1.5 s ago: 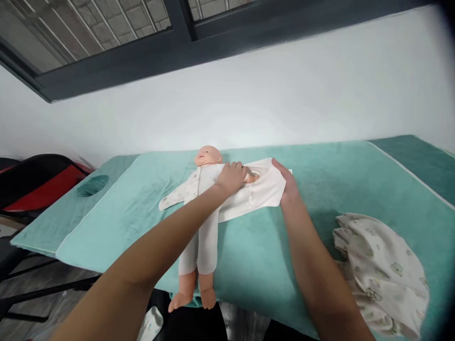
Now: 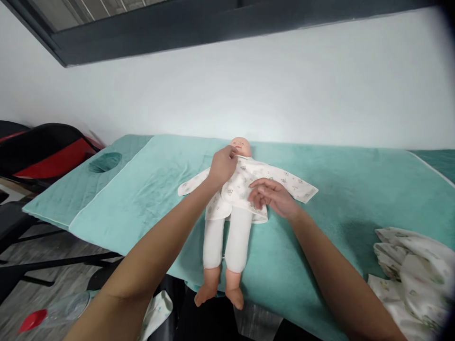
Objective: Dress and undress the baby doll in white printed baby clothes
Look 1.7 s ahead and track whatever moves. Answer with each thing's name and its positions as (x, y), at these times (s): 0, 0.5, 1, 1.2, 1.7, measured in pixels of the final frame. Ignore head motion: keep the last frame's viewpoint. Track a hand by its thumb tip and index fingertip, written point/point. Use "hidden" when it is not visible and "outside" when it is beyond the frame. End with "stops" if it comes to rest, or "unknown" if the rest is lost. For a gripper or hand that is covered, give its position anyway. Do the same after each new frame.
left hand: (232, 158)/(237, 154) (208, 185)/(211, 185) (198, 193)/(201, 185) (201, 194)/(202, 185) (204, 191)/(204, 191)
right hand: (259, 190)/(251, 190) (255, 211)/(268, 216) (253, 215)/(253, 220) (248, 221)/(250, 221) (260, 227)/(270, 230)

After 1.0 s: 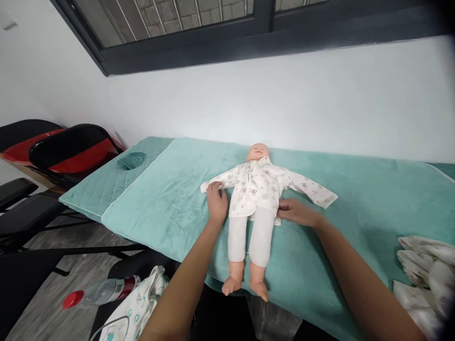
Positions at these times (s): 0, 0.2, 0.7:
right hand: (276, 215)/(276, 219) (274, 219)/(274, 220) (284, 225)/(293, 230)

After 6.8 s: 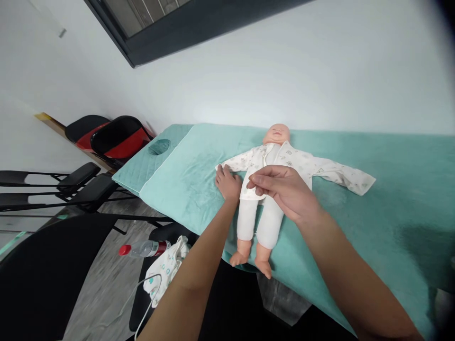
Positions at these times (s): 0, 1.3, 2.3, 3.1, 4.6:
white printed baby shirt: (276, 161) (268, 176) (265, 174) (269, 176) (266, 172)
left hand: (234, 176)/(228, 165) (215, 161)/(216, 156) (217, 160)/(219, 158) (271, 143)/(270, 147) (271, 140)/(271, 142)
right hand: (252, 177)/(250, 180) (261, 168)/(266, 174) (269, 163)/(264, 159) (278, 145)/(282, 149) (278, 141)/(276, 143)

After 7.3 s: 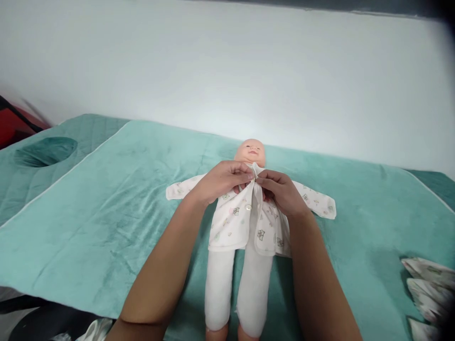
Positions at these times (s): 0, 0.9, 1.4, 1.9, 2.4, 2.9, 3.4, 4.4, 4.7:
left hand: (255, 177)/(254, 181) (258, 177)/(251, 182) (253, 180)/(254, 174) (253, 185)/(253, 177) (255, 183)/(253, 174) (249, 180)/(251, 170) stops
right hand: (256, 179)/(259, 189) (252, 186)/(257, 183) (250, 185)/(261, 183) (254, 176)/(263, 180) (253, 176)/(262, 180) (255, 183)/(257, 181) (260, 171)/(257, 167) stops

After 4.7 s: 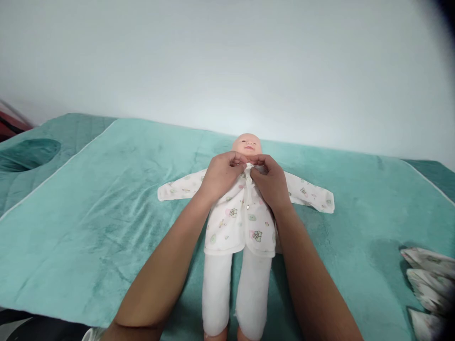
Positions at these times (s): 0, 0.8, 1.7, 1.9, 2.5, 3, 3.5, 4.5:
left hand: (246, 165)/(249, 165) (245, 165)/(250, 161) (242, 167)/(251, 164) (242, 166)/(251, 164) (246, 160)/(247, 166) (244, 162)/(250, 159) (246, 166)/(243, 176) unknown
right hand: (255, 171)/(250, 160) (255, 168)/(250, 160) (255, 171)/(251, 160) (255, 171)/(251, 160) (253, 169)/(251, 160) (261, 163)/(257, 160) (266, 166)/(273, 188) (255, 216)/(255, 225)

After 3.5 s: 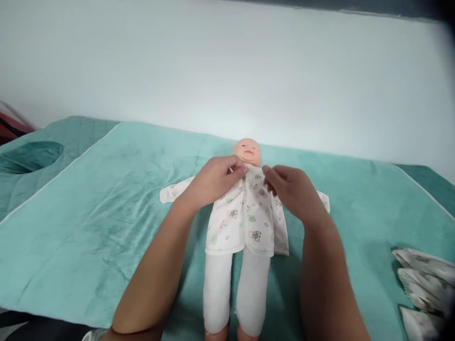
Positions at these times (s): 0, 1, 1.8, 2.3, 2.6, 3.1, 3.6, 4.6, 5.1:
white printed baby shirt: (245, 208) (244, 214) (252, 211) (253, 211) (251, 211) (247, 211) (248, 211) (256, 208) (256, 208)
white printed baby pants: (427, 292) (427, 292) (427, 292) (427, 292) (427, 292) (427, 292) (427, 292) (427, 292) outside
right hand: (265, 170)/(272, 190) (254, 217)/(255, 226) (251, 211)/(256, 220) (255, 205)/(257, 213) (255, 205)/(256, 216) (250, 213)/(250, 204) (249, 210)/(252, 205) (305, 197)/(304, 207) (448, 292)/(445, 289)

